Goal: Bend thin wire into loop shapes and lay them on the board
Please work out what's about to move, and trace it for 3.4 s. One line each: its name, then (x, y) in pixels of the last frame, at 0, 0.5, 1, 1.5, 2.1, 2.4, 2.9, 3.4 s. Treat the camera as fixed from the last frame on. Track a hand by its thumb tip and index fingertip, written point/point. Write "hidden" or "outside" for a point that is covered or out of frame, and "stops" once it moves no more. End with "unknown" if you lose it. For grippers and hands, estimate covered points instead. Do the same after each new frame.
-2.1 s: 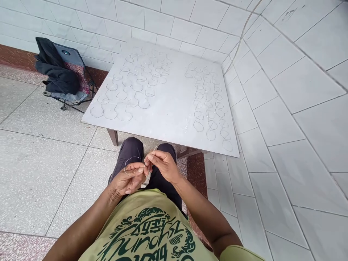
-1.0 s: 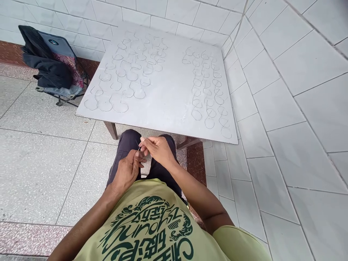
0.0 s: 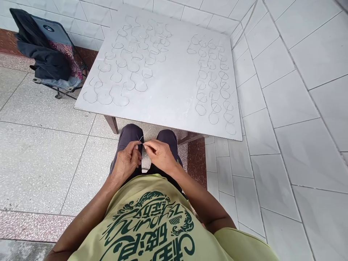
thin bent metal wire: (141, 141) (144, 145) (145, 152) (147, 160) (145, 145) (147, 147) (148, 148) (151, 145)
left hand: (138, 147)/(142, 144) (143, 151)/(145, 149) (145, 152)/(145, 160) (145, 161)/(143, 171) (144, 147)/(146, 155) (146, 149)/(148, 155) (146, 152)/(147, 159) (148, 143)/(150, 146)
right hand: (146, 146)/(141, 149) (148, 148)/(143, 150) (151, 143)/(146, 146) (150, 154)/(147, 157) (151, 149)/(146, 152) (152, 149)/(147, 153) (156, 150)/(149, 150) (159, 144)/(153, 147)

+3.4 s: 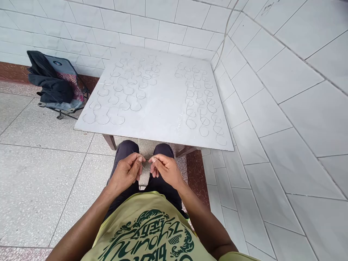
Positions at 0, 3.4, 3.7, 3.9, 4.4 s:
thin bent metal wire: (146, 160) (181, 79) stops

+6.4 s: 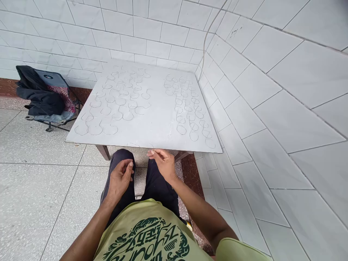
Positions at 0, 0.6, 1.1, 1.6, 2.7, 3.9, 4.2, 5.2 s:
thin bent metal wire: (142, 154) (132, 163) (131, 161) (134, 162) (130, 184) (133, 177) (130, 175) (133, 171)
left hand: (132, 164)/(132, 162) (131, 161)/(132, 157) (130, 164)/(133, 161) (134, 164)/(138, 163) (130, 174)/(133, 180) (130, 173)/(130, 179) (127, 173)/(123, 182) (129, 172)/(130, 176)
right hand: (153, 152)/(150, 153) (142, 164)/(143, 172) (140, 168)/(142, 175) (141, 171)/(141, 179) (143, 170)/(136, 174) (134, 162)/(132, 169) (135, 163)/(130, 169) (134, 175)/(136, 179)

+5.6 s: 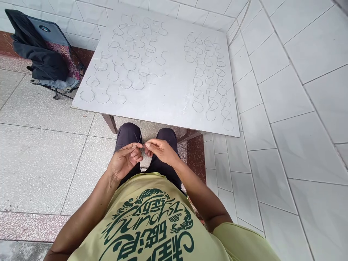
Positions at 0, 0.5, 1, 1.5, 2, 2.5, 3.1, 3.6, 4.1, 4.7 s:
thin bent metal wire: (142, 145) (145, 151) (144, 149) (143, 145) (143, 148) (144, 148) (144, 148) (144, 148) (145, 143) (148, 141)
left hand: (137, 147)/(141, 146) (140, 149)/(143, 150) (139, 146)/(140, 147) (143, 151)/(144, 147) (142, 151)/(144, 150) (143, 153)/(145, 155) (143, 153)/(143, 160) (143, 151)/(144, 158) (139, 143)/(143, 145) (133, 137)/(138, 139)
right hand: (146, 144)/(144, 149) (146, 140)/(143, 143) (148, 142)/(144, 147) (148, 150)/(142, 148) (147, 149)/(142, 151) (147, 151)/(144, 156) (146, 152)/(143, 156) (146, 151)/(143, 154) (149, 149)/(153, 155) (158, 138)/(160, 146)

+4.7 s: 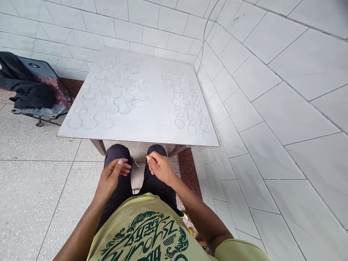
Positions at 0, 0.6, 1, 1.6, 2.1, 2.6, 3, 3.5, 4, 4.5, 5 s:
thin bent metal wire: (138, 161) (140, 161) (138, 161) (140, 179) (142, 184) (135, 166) (135, 162) (135, 162) (137, 162) (140, 165) (138, 168)
left hand: (123, 160)/(128, 160) (133, 160)/(137, 162) (133, 164)/(137, 165) (138, 174)/(139, 183) (140, 181)/(141, 190) (132, 166)/(137, 170) (132, 167)/(134, 162) (131, 166)/(133, 160) (135, 166)/(135, 162) (132, 165)/(137, 163) (130, 171)/(133, 168)
right hand: (147, 157)/(150, 165) (146, 163)/(150, 170) (142, 167)/(147, 175) (140, 172)/(138, 171) (141, 170)/(140, 172) (142, 167)/(143, 173) (142, 167)/(145, 174) (141, 167)/(145, 175) (142, 166)/(145, 173) (144, 166)/(148, 174) (143, 169)/(149, 178)

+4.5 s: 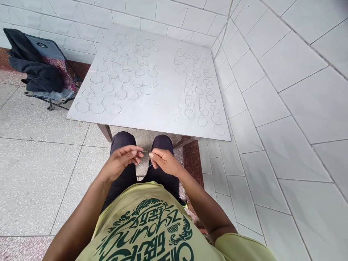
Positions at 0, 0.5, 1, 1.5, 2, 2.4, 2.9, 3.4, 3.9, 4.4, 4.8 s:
thin bent metal wire: (146, 153) (144, 155) (142, 158) (140, 159) (140, 160) (140, 159) (144, 152) (159, 125) (184, 76) (181, 78) (178, 76)
left hand: (138, 152)/(143, 151) (136, 158)/(138, 155) (136, 159)/(137, 157) (135, 164)/(134, 161) (135, 162)/(134, 159) (136, 162)/(135, 160) (136, 153)/(139, 151) (129, 152)/(127, 148) (125, 153)/(126, 150) (127, 151)/(128, 149) (127, 151)/(128, 149)
right hand: (150, 154)/(154, 163) (149, 157)/(154, 167) (148, 159)/(154, 167) (146, 160)/(152, 168) (146, 159)/(151, 167) (146, 158)/(151, 166) (149, 153)/(152, 161) (168, 126)/(168, 130) (186, 77)/(186, 79) (185, 79)/(184, 79) (179, 71)/(179, 74)

